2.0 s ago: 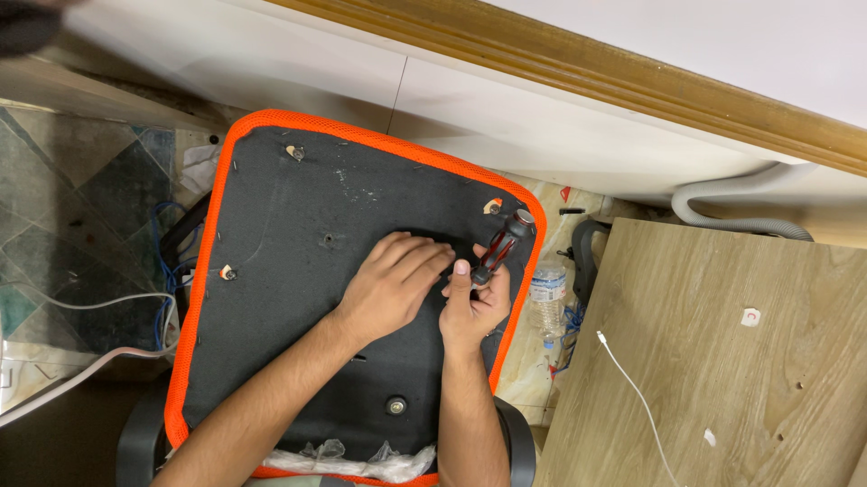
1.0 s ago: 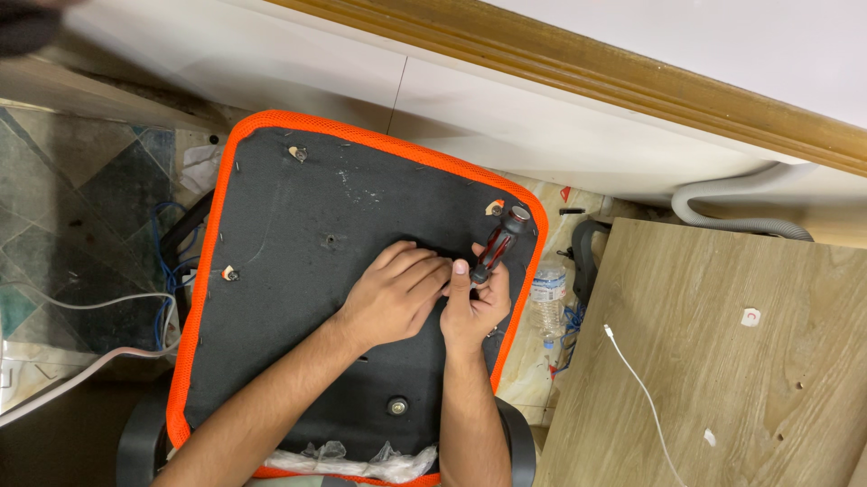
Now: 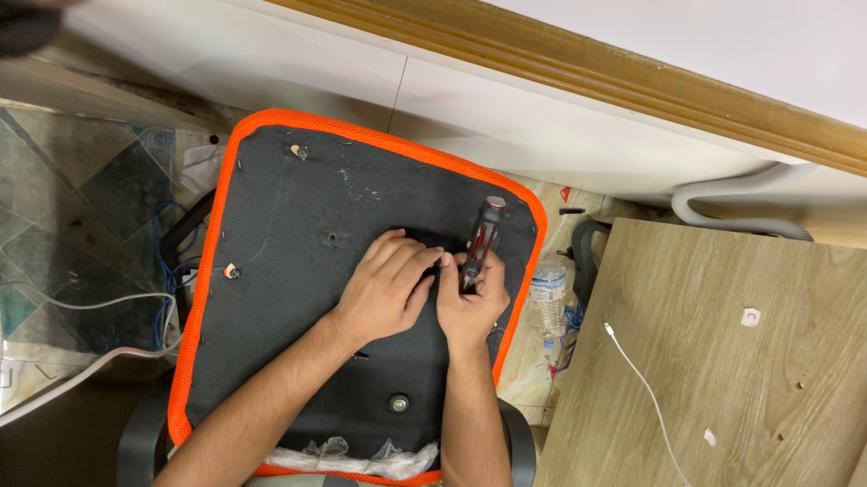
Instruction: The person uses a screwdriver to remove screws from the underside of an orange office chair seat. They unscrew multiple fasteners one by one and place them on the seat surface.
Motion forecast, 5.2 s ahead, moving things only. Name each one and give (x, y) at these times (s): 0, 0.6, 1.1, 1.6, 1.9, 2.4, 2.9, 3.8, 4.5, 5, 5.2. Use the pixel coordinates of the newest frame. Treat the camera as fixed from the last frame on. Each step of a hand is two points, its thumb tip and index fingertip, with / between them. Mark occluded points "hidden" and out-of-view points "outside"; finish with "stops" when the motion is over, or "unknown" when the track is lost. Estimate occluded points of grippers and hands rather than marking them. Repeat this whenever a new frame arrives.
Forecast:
red and black screwdriver: (480, 248) (451, 241) (450, 243) (448, 247) (463, 242) (466, 241) (464, 240) (467, 241) (466, 241) (475, 250) (474, 250)
left hand: (429, 279)/(439, 250) (427, 280)/(440, 248) (434, 290)/(439, 250) (439, 296)/(440, 256) (438, 304)/(446, 262) (435, 276)/(441, 251) (431, 288)/(444, 255) (429, 289)/(444, 260) (446, 275)/(447, 255) stops
right hand: (447, 254)/(471, 244) (437, 256)/(466, 236) (433, 265)/(470, 233) (440, 270)/(466, 238) (450, 264)/(477, 240) (451, 261)/(477, 240) (450, 263)/(477, 241) (453, 263)/(479, 241) (451, 265)/(479, 241) (463, 269)/(486, 249) (462, 268)/(485, 249)

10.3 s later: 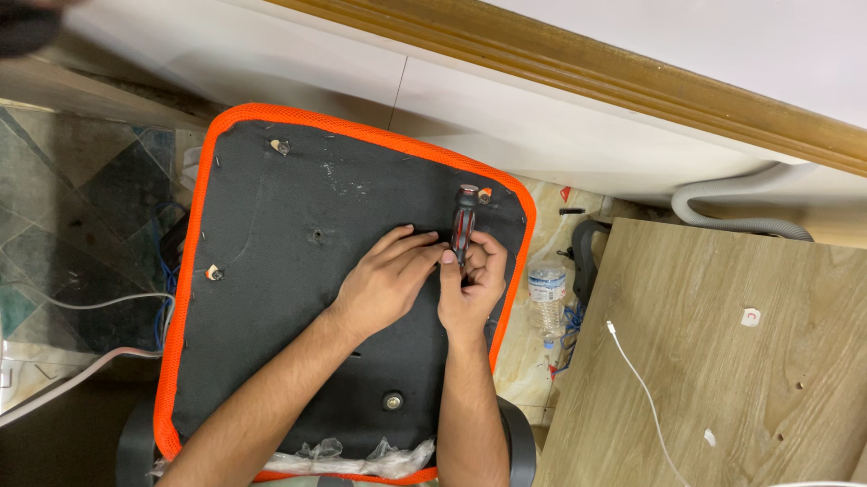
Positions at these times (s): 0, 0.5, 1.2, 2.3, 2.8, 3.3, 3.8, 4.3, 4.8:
red and black screwdriver: (461, 234) (458, 235) (458, 234) (458, 237) (457, 237) (454, 240) (455, 248) (439, 245) (430, 240)
small black screw: hidden (433, 262) (432, 263) (426, 265) (353, 251) (305, 235) (285, 233) (327, 234) (326, 235)
left hand: (429, 266)/(439, 250) (432, 269)/(436, 251) (435, 267)/(438, 243) (435, 269)/(426, 251) (364, 255)/(339, 252) (302, 238)/(289, 234) (286, 233)/(274, 234) (328, 238)/(315, 243) (318, 244)/(317, 251)
right hand: (447, 251)/(470, 234) (444, 253)/(468, 235) (443, 251)/(466, 235) (445, 257)/(468, 239) (444, 255)/(466, 238) (441, 260)/(463, 240) (475, 250)/(438, 237) (434, 252)/(414, 244) (421, 250)/(405, 243)

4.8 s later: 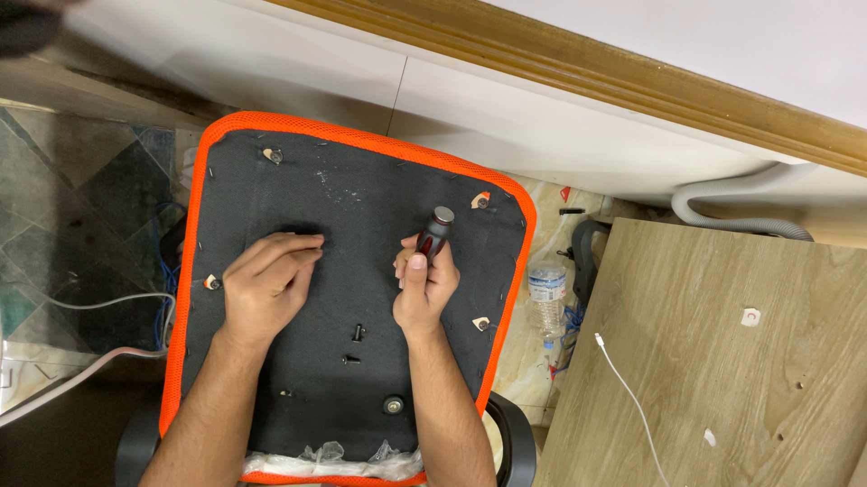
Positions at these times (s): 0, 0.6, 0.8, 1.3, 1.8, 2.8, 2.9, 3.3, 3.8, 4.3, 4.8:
red and black screwdriver: (428, 243) (386, 248) (356, 265) (297, 283) (279, 300) (288, 293) (287, 290) (279, 294) (277, 284) (270, 289) (289, 288)
left hand: (316, 248)/(315, 255) (320, 248)/(314, 246) (317, 248)/(308, 243) (314, 252)/(299, 241) (310, 252)/(306, 237) (311, 251)/(305, 233) (309, 252)/(305, 234) (317, 255)/(311, 247) (306, 255)/(300, 246) (313, 251)/(306, 246) (317, 255)/(311, 246)
right hand: (419, 254)/(403, 247) (369, 258)/(375, 226) (332, 279)/(351, 231) (277, 265)/(284, 243) (264, 273)/(278, 253) (280, 267)/(288, 247) (284, 264)/(291, 249) (267, 270)/(285, 240) (266, 261)/(284, 243) (299, 245)/(283, 241) (301, 249)/(298, 243)

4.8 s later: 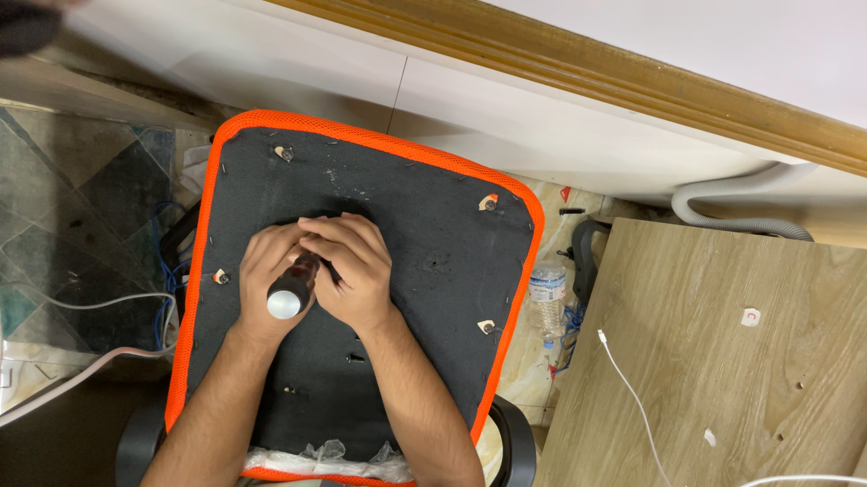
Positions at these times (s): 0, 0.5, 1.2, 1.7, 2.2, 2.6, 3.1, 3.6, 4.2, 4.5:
red and black screwdriver: (294, 284) (302, 279) (287, 288) (311, 263) (294, 269) (306, 281) (293, 278) (310, 291) (300, 271) (307, 251)

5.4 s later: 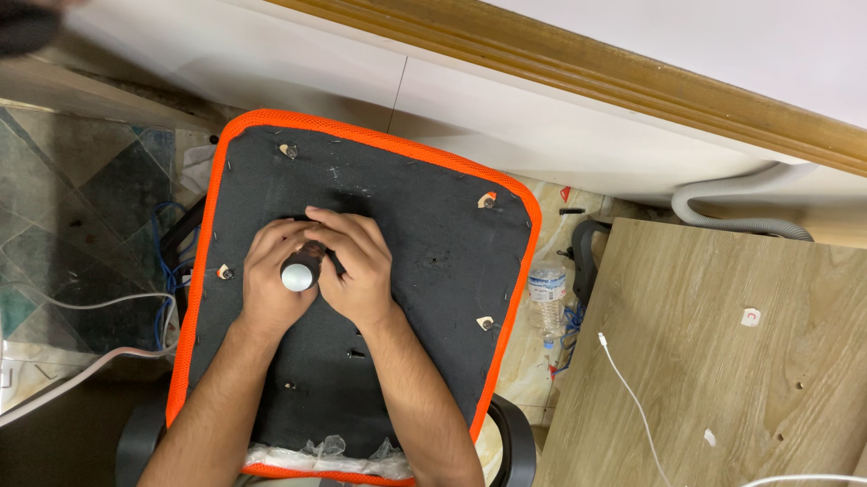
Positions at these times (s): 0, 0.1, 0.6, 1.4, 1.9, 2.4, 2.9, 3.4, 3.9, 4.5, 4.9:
red and black screwdriver: (303, 266) (297, 269) (293, 268) (321, 287) (309, 270) (361, 284) (364, 292) (344, 282) (315, 278) (332, 273) (335, 262)
orange-edged black chair seat: (347, 298) (347, 298) (347, 298) (347, 298) (354, 301) (375, 307) (379, 308) (359, 301) (347, 301) stops
left hand: (322, 249)/(317, 234) (319, 246)/(315, 236) (314, 246)/(313, 238) (321, 252)/(319, 245) (330, 249)/(323, 238) (364, 256)/(364, 240) (369, 260)/(377, 241) (348, 254)/(352, 237) (331, 253)/(327, 244) (323, 244)/(327, 244) (332, 242)/(324, 245)
right hand: (325, 246)/(312, 233) (321, 245)/(304, 236) (322, 242)/(310, 232) (297, 250)/(315, 249) (332, 246)/(316, 236) (353, 267)/(359, 239) (356, 270)/(372, 260) (335, 258)/(345, 248) (320, 258)/(316, 241) (311, 252)/(327, 237) (310, 262)/(334, 230)

